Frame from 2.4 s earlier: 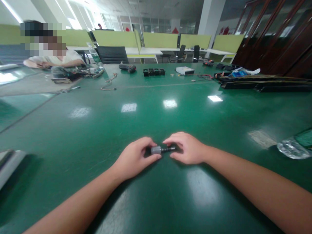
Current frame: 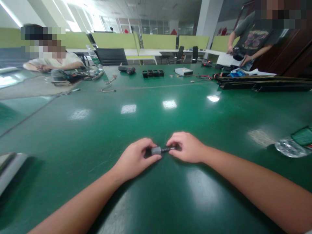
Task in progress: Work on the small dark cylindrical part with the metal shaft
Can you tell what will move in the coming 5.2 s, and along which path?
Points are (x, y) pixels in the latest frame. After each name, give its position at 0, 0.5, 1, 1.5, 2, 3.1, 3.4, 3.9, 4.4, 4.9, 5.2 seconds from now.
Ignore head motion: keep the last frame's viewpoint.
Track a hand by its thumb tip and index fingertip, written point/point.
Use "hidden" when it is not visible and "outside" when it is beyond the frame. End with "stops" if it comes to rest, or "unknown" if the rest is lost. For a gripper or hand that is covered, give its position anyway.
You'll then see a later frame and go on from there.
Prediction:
right hand: (171, 152)/(169, 149) (174, 151)/(173, 150) (176, 150)/(174, 149) (178, 149)/(176, 149) (175, 155)/(163, 143) (167, 153)/(162, 150) (168, 153)/(163, 150) (168, 152)/(164, 150) (168, 153)/(166, 151) (169, 153)/(167, 151) (171, 151)/(169, 150)

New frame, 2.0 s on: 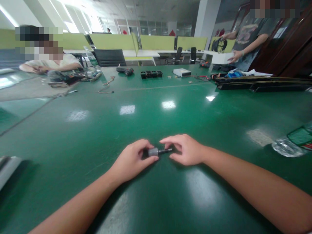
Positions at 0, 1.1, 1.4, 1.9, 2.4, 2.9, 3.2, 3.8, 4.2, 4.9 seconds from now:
right hand: (172, 157)/(160, 144) (164, 154)/(159, 151) (165, 154)/(160, 152) (165, 154)/(161, 152) (165, 155)/(164, 153) (167, 154)/(165, 152) (168, 153)/(167, 151) (174, 150)/(174, 149) (176, 150)/(175, 149) (172, 156)/(161, 145)

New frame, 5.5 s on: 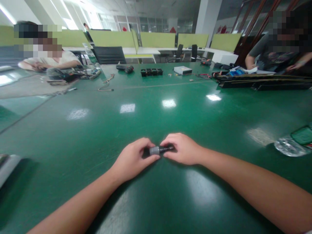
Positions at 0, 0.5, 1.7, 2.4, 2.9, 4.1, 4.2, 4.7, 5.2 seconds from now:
right hand: (166, 155)/(161, 149) (163, 154)/(161, 151) (166, 154)/(164, 151) (167, 153)/(165, 151) (169, 152)/(168, 151) (176, 150)/(174, 149) (177, 150)/(175, 149) (176, 150)/(175, 148) (173, 153)/(162, 140)

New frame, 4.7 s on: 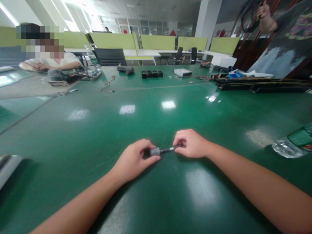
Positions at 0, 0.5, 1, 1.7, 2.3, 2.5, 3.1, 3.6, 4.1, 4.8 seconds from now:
right hand: (177, 151)/(176, 149) (174, 154)/(163, 141) (167, 154)/(162, 150) (165, 156)/(161, 152) (166, 155)/(162, 153) (167, 155)/(163, 153) (168, 156)/(164, 154) (167, 156)/(165, 153) (170, 155)/(168, 153) (171, 154)/(170, 153)

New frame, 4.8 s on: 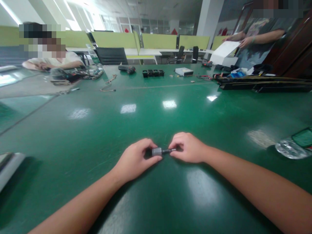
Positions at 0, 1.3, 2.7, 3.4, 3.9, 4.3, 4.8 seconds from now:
right hand: (172, 154)/(171, 152) (176, 152)/(175, 151) (178, 152)/(177, 150) (174, 154)/(164, 143) (167, 155)/(163, 148) stops

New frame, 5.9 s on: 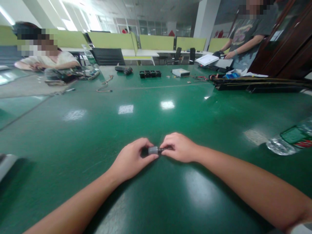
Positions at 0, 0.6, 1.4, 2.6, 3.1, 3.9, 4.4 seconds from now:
right hand: (162, 153)/(160, 151) (164, 153)/(161, 151) (165, 155)/(163, 152) (167, 153)/(167, 151) (168, 152)/(169, 151) (171, 151)/(172, 150) (174, 150)/(174, 149)

